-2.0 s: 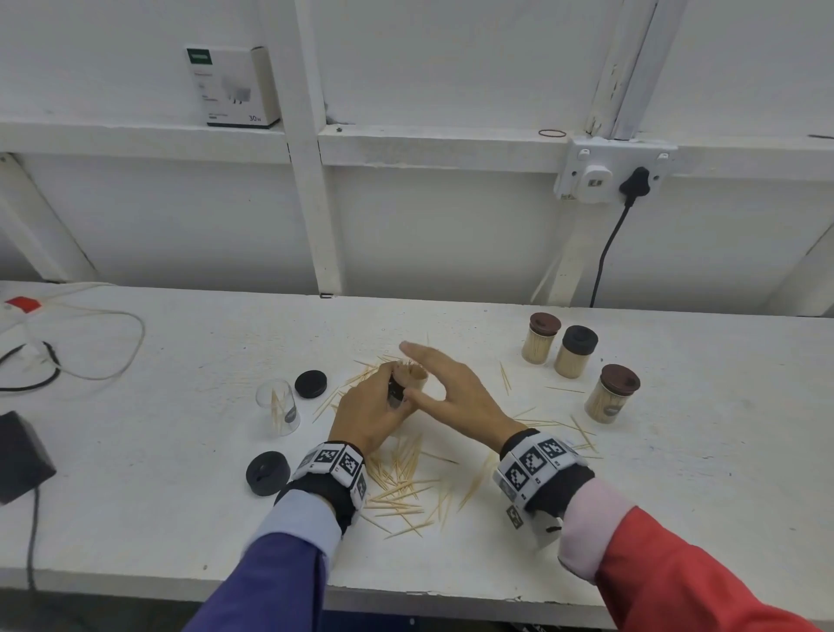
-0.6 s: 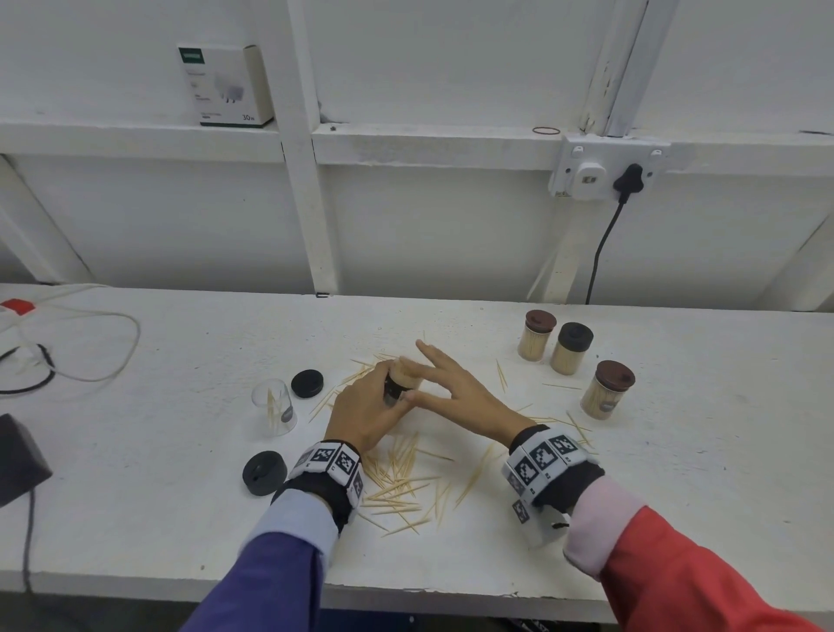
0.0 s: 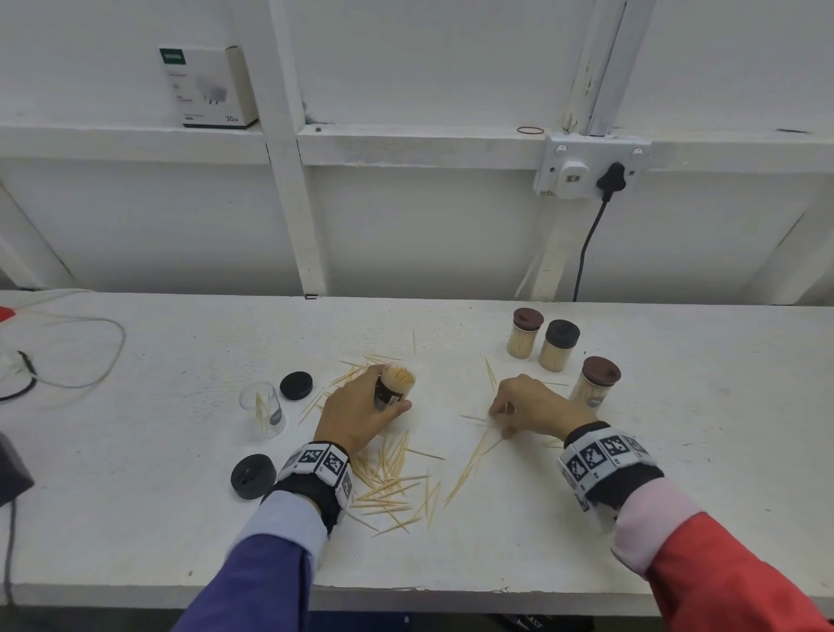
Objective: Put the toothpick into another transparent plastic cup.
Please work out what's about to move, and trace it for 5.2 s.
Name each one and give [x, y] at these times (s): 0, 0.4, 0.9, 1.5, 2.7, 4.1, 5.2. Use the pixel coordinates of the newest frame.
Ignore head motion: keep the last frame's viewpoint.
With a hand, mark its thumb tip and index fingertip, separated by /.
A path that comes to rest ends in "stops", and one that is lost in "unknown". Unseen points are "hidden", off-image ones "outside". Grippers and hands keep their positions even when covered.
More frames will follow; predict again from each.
toothpick jar with dark label: [392, 387] [393, 388] [396, 394] [398, 395] [387, 380] [282, 360] [369, 353]
black round lid: [253, 476] [253, 476] [253, 476] [253, 476] [253, 476] [319, 330] [383, 342]
few wooden toothpicks: [485, 420] [482, 422] [447, 384] [404, 379] hidden hidden hidden
left hand: [409, 399]/[392, 376] [410, 401]/[393, 377] [412, 408]/[398, 380] [419, 409]/[402, 385] [408, 391]/[391, 367] [322, 380]/[309, 343] [392, 372]/[386, 352]
right hand: [506, 436]/[493, 415] [502, 414]/[502, 420] [461, 390]/[465, 392] [412, 378]/[405, 383] [380, 396]/[383, 348] [337, 360]/[316, 324] [372, 327]/[376, 335]

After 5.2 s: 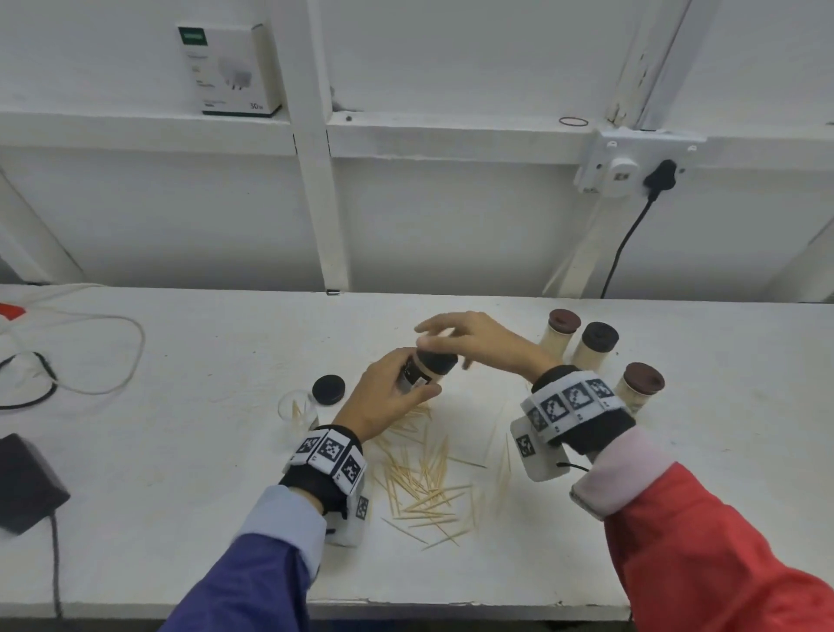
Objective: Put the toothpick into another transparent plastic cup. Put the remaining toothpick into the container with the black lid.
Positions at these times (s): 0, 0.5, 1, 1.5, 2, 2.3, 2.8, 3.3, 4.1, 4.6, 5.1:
toothpick jar with dark label: [422, 369] [431, 362] [448, 352] [505, 319] stops
black round lid: [437, 357] [444, 347] [459, 336] [508, 304] stops
transparent plastic cup: [298, 413] [298, 413] [298, 413] [299, 414] [299, 415] [300, 415] [328, 406] [344, 410] [339, 400] [349, 402] [349, 405]
bunch of wooden toothpicks: hidden hidden hidden [390, 391] [390, 391] [372, 400] [369, 416] [374, 426] [390, 390] [368, 395] [355, 396]
left hand: [439, 383]/[429, 361] [445, 380]/[442, 366] [453, 376]/[438, 338] [342, 359]/[345, 343] [326, 435]/[288, 373] [318, 435]/[308, 397] [332, 423]/[332, 394] [342, 427]/[351, 393] [331, 422]/[339, 384] [353, 420]/[357, 382] [349, 426]/[356, 386]
right hand: [419, 338]/[420, 343] [433, 357]/[426, 336] [454, 343]/[449, 321] [506, 314]/[501, 299] [383, 369]/[395, 363] [384, 385]/[390, 386] [376, 441]/[384, 413] [402, 421]/[404, 424] [402, 399]/[411, 406] [395, 399]/[395, 401] [384, 387]/[378, 384]

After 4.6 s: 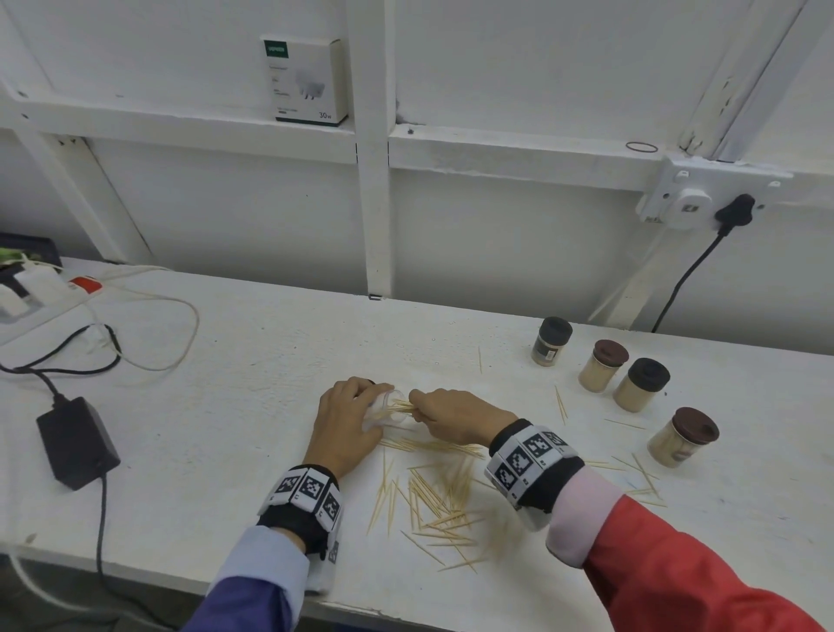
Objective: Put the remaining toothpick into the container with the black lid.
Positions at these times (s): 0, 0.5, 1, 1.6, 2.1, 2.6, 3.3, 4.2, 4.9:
bunch of wooden toothpicks: [403, 407] [390, 406] [391, 412] [384, 411] [381, 405] [389, 405] [396, 414] [391, 419] hidden
left hand: [382, 427]/[390, 390] [378, 432]/[389, 394] [381, 431]/[388, 390] [380, 428]/[384, 389] [382, 419]/[376, 377] [385, 419]/[379, 381] [394, 426]/[387, 388] [388, 425]/[384, 394] [395, 430]/[392, 397]
right hand: [426, 412]/[426, 414] [417, 398]/[410, 395] [416, 419]/[400, 404] [400, 398]/[388, 397] [448, 424]/[447, 409] [475, 432]/[474, 440] [424, 510]/[446, 454] [428, 487]/[440, 450] [451, 453]/[448, 451]

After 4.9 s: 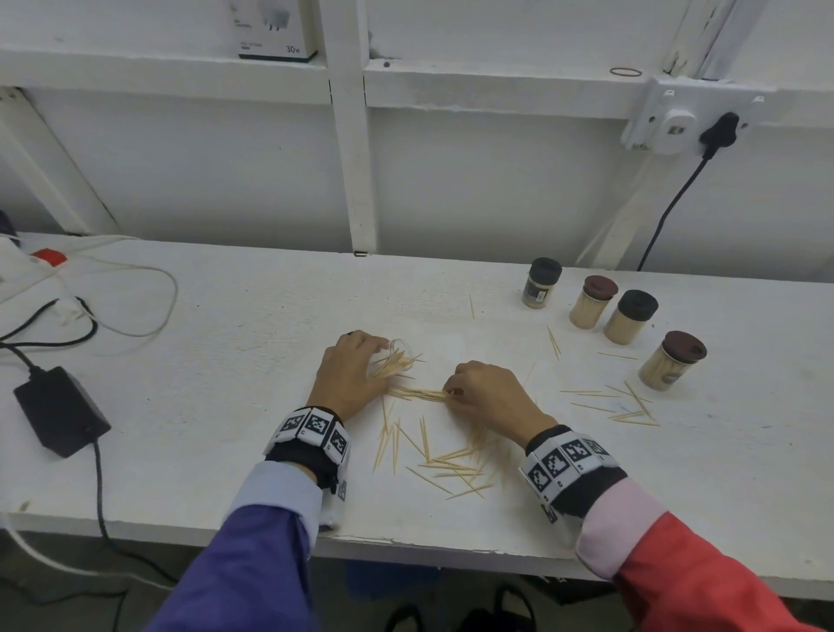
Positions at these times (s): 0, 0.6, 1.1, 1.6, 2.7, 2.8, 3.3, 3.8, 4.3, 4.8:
transparent plastic cup: [388, 361] [392, 360] [409, 372] [414, 377] [418, 381] [418, 381] [426, 381] [420, 371] [420, 372] [414, 358]
bunch of wooden toothpicks: [427, 394] [437, 374] [428, 367] [423, 375] [427, 382] [426, 382] [433, 382] [426, 369] [423, 372] [416, 364]
left hand: [392, 377]/[387, 345] [398, 377]/[389, 345] [410, 388]/[415, 352] [413, 397]/[423, 359] [421, 403]/[429, 365] [422, 405]/[430, 367] [428, 403]/[435, 368] [424, 389]/[427, 350] [413, 391]/[420, 340] [411, 369]/[406, 338]
right hand: [450, 393]/[447, 393] [458, 371]/[461, 383] [451, 372]/[448, 369] [463, 381]/[434, 350] [451, 371]/[442, 368] [450, 370]/[445, 370] [462, 372]/[442, 369] [432, 373]/[432, 339] [432, 388]/[434, 355] [446, 360]/[447, 338]

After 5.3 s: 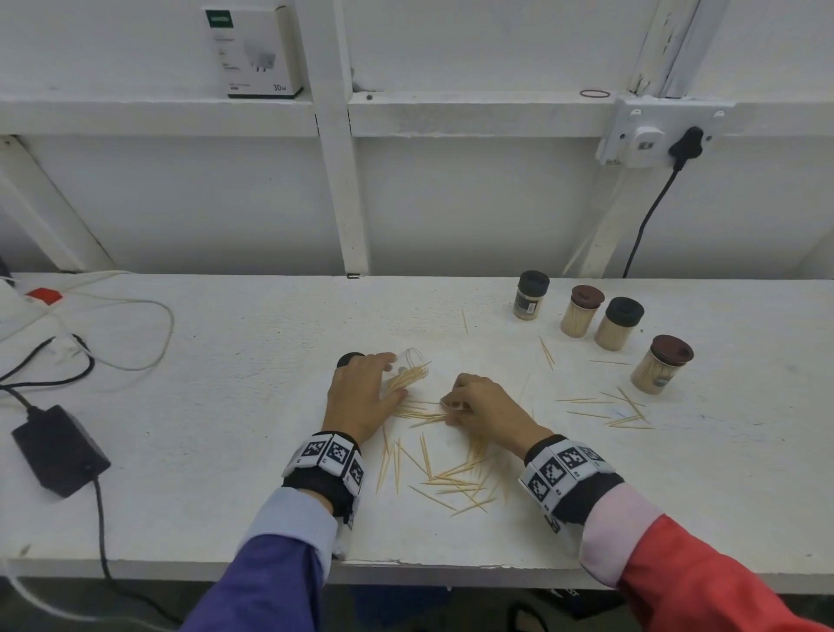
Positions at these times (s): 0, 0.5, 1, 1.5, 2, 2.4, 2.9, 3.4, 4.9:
transparent plastic cup: [404, 373] [407, 374] [417, 384] [434, 390] [419, 370] [410, 364] [414, 367] [428, 377] [428, 379]
few wooden toothpicks: [433, 418] [439, 408] [440, 371] [442, 391] hidden hidden hidden hidden hidden
left hand: [404, 386]/[393, 354] [403, 390]/[394, 359] [412, 399]/[409, 365] [438, 411]/[429, 374] [429, 387]/[409, 358] [418, 381]/[396, 355] [417, 385]/[399, 355] [433, 397]/[418, 363] [431, 401]/[416, 369]
right hand: [446, 418]/[446, 406] [460, 397]/[463, 404] [452, 373]/[453, 375] [474, 387]/[442, 349] [469, 367]/[456, 330] [466, 402]/[459, 406] [471, 365]/[467, 368] [459, 361]/[449, 346] [476, 414]/[474, 415]

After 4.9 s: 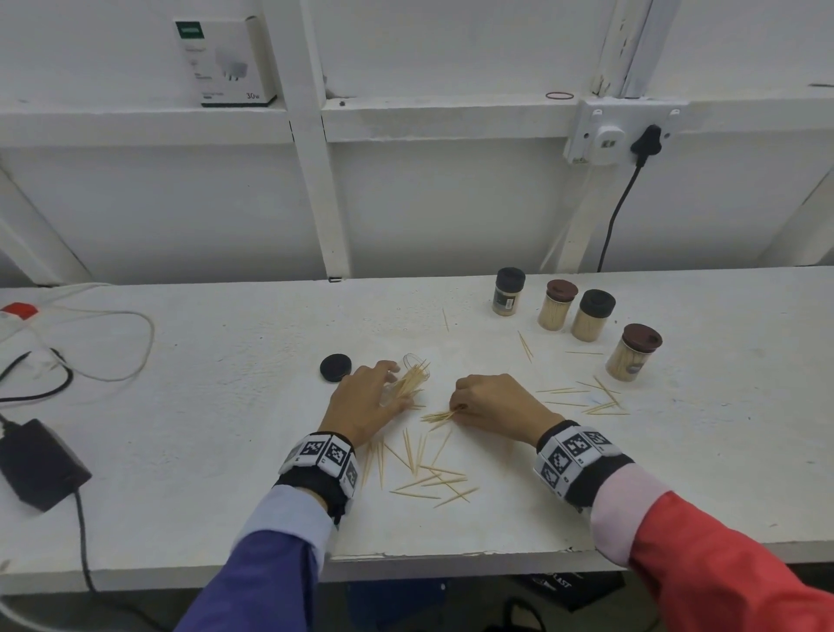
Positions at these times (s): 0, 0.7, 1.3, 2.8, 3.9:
transparent plastic cup: [409, 377] [408, 378] [416, 386] [416, 385] [331, 373]
few wooden toothpicks: [439, 417] [437, 408] [434, 373] [421, 386] hidden
left hand: [413, 397]/[398, 367] [408, 398]/[395, 366] [411, 403]/[404, 366] [424, 402]/[410, 366] [336, 387]/[324, 360]
right hand: [457, 408]/[455, 409] [453, 391]/[454, 397] [453, 372]/[455, 379] [456, 381]/[435, 361] [378, 414]/[380, 379]

